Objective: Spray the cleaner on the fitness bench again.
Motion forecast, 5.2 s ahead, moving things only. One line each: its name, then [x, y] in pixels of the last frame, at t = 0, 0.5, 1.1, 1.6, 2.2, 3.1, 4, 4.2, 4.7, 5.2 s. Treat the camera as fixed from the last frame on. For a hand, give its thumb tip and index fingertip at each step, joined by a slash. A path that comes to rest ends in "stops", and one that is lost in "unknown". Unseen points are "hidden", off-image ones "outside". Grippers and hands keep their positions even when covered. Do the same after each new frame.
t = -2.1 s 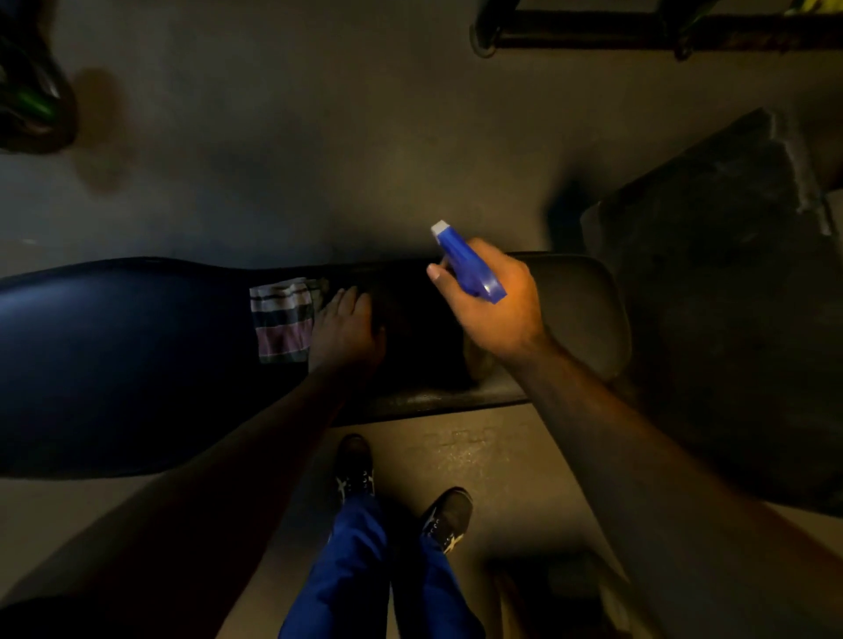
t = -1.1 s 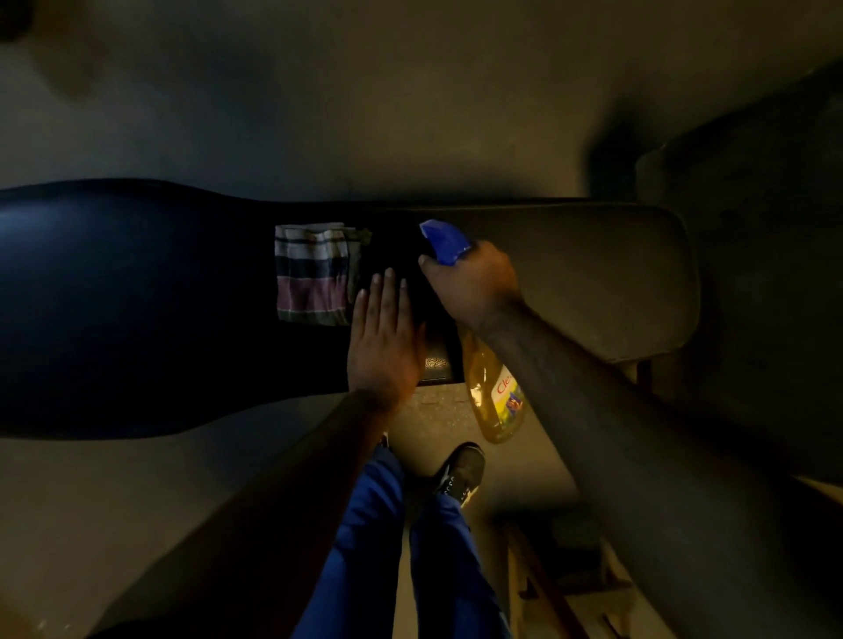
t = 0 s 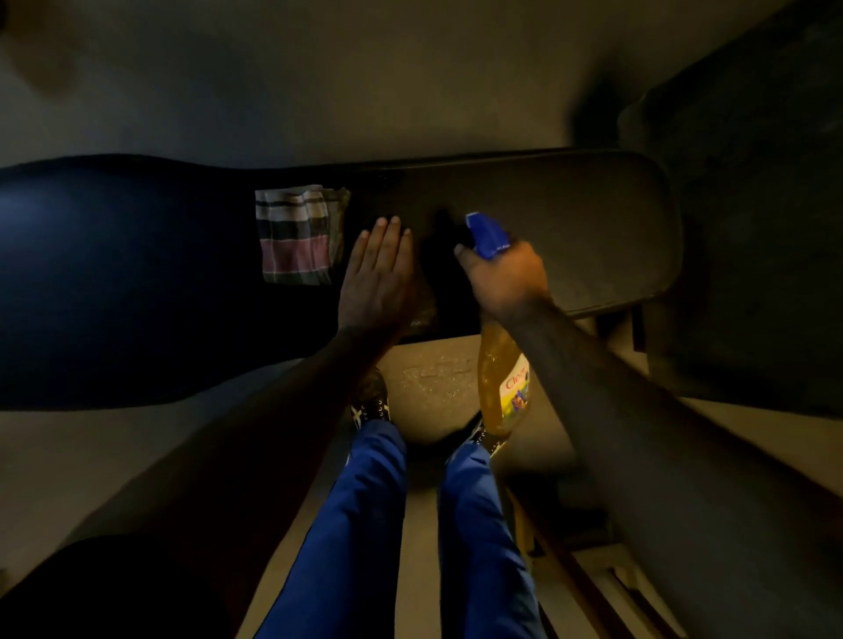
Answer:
spray bottle with blue trigger head: [499, 340] [558, 339] [649, 313] [694, 341] [632, 393] [520, 422] [477, 407] [448, 418] [102, 302] [4, 230]
left hand: [416, 266]/[401, 236] [482, 274]/[461, 228] [595, 272]/[570, 229] [617, 280]/[578, 229] [553, 285]/[539, 240] [456, 318]/[442, 267] [430, 316]/[427, 263] [396, 330]/[395, 291] [178, 397]/[183, 310] [67, 294]/[50, 235]
right hand: [460, 247]/[470, 252] [519, 256]/[528, 260] [624, 223]/[635, 235] [686, 254]/[696, 272] [616, 307]/[624, 318] [495, 342]/[500, 351] [439, 329]/[446, 331] [409, 345]/[413, 343] [20, 321]/outside outside

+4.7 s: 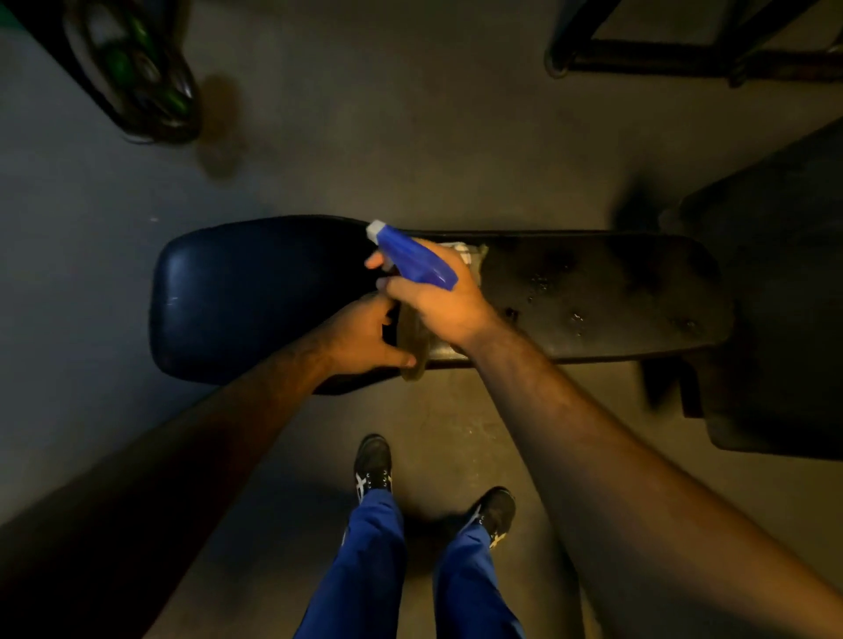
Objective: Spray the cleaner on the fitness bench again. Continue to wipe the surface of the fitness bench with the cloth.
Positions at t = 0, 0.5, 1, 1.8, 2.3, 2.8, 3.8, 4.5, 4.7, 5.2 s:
spray bottle with blue trigger head: [415, 283] [352, 251] [298, 311] stops
folded plaid cloth: [466, 264] [466, 264] [466, 264] [454, 269] [495, 272] [545, 259] [577, 298] [625, 273] [572, 278] [569, 256]
left hand: [413, 360]/[419, 304] [348, 289]/[340, 254] [347, 327]/[334, 325] [433, 298]/[420, 278] [436, 292]/[431, 263] [462, 290]/[462, 267] [481, 295]/[484, 277] [519, 278]/[510, 258] stops
right hand: [385, 286]/[375, 264] [303, 264]/[301, 237] [380, 308]/[387, 278] [425, 282]/[425, 254] [478, 289]/[474, 260] [516, 270]/[528, 244] [548, 307]/[561, 280] [598, 276]/[610, 255] [565, 297]/[554, 272] [549, 263]/[554, 239]

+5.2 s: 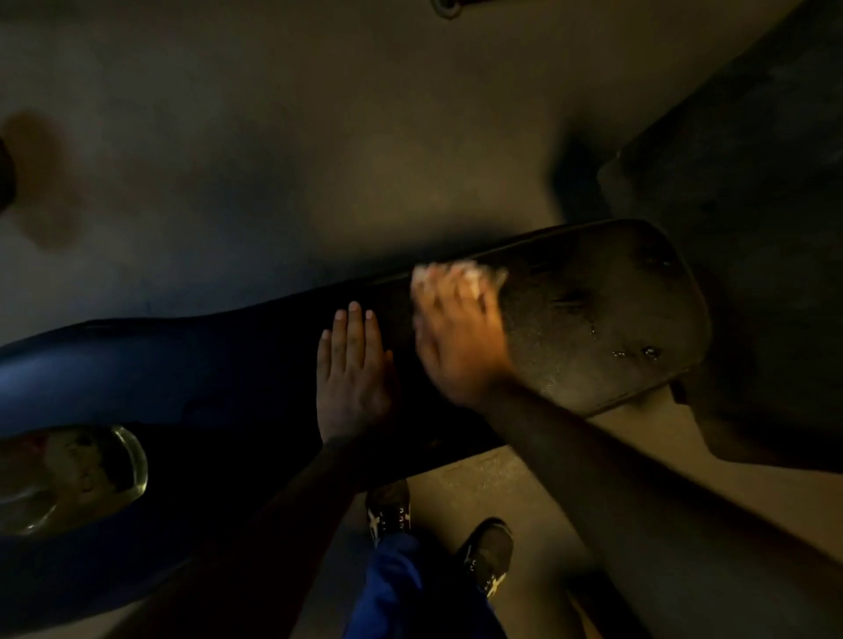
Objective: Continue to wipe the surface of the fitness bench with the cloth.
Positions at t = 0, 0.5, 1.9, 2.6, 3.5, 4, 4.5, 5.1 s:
folded plaid cloth: [456, 292] [554, 295] [596, 331] [658, 316] [626, 228] [612, 262] [679, 247] [684, 278]
left hand: [386, 353]/[363, 318] [450, 320]/[442, 282] [496, 328]/[491, 296] [538, 313]/[528, 279] [532, 313]/[513, 272] [567, 320]/[550, 284] [573, 324]/[562, 287] [575, 323]/[562, 285]
right hand: [421, 319]/[425, 275] [526, 320]/[527, 272] [555, 357]/[557, 307] [615, 340]/[618, 295] [594, 251]/[591, 214] [583, 313]/[566, 272] [635, 269]/[635, 240] [672, 295]/[666, 263]

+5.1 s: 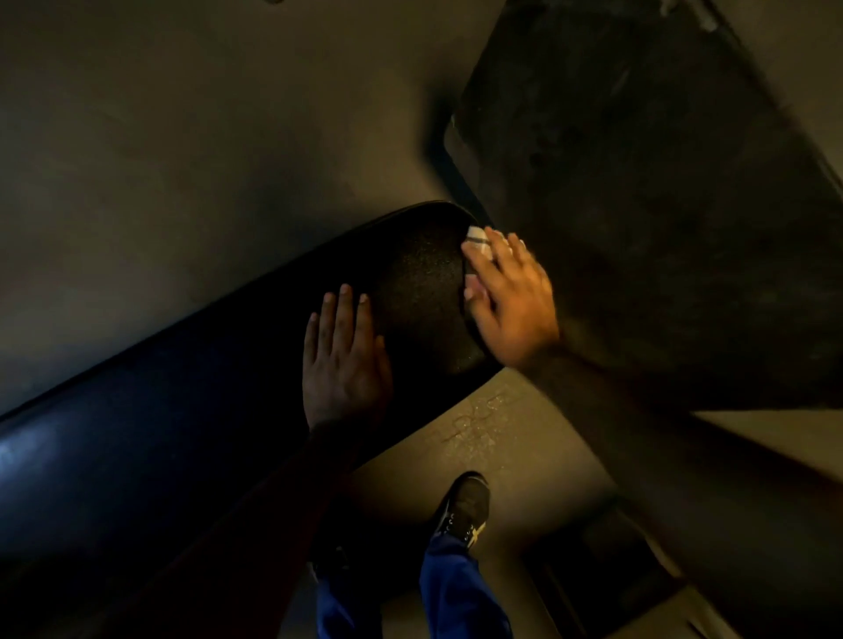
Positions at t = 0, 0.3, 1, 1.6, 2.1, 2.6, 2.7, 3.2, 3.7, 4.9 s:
folded plaid cloth: [485, 260] [502, 266] [470, 343] [378, 355] [267, 362] [240, 302] [171, 368] [185, 368] [112, 535] [12, 469]
left hand: [376, 338]/[357, 299] [375, 336]/[358, 296] [330, 358]/[321, 322] [238, 402]/[203, 365] [196, 429]/[157, 392] [134, 462]/[98, 430] [120, 470]/[96, 433] [86, 536]/[31, 503] [36, 586]/[7, 546] outside
right hand: [472, 282]/[468, 246] [486, 289]/[488, 252] [416, 383]/[424, 332] [353, 391]/[341, 343] [244, 418]/[236, 365] [201, 337]/[213, 289] [150, 420]/[142, 368] [160, 411]/[162, 358] [94, 601]/[84, 539] outside

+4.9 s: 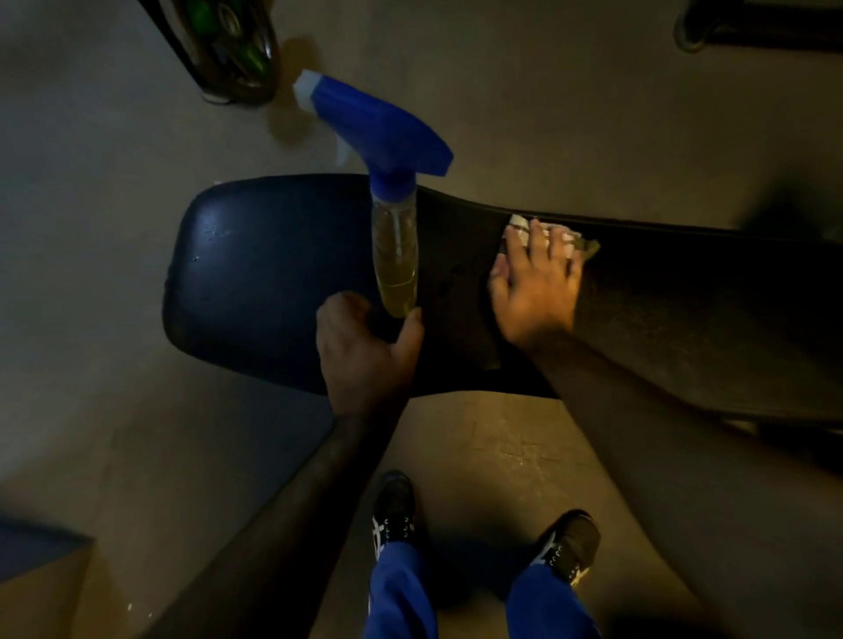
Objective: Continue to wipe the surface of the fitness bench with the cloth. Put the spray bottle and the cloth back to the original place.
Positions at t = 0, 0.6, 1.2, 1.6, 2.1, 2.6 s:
spray bottle with blue trigger head: [393, 204] [317, 192] [349, 190] [623, 256] hidden hidden
folded plaid cloth: [543, 246] [505, 272] [475, 332] [636, 434] hidden outside
left hand: [413, 315]/[373, 305] [364, 280]/[338, 241] [391, 299]/[371, 259] [566, 408]/[536, 338] unknown
right hand: [501, 267]/[513, 235] [454, 306]/[479, 258] [440, 372]/[443, 325] [634, 459]/[620, 423] unknown

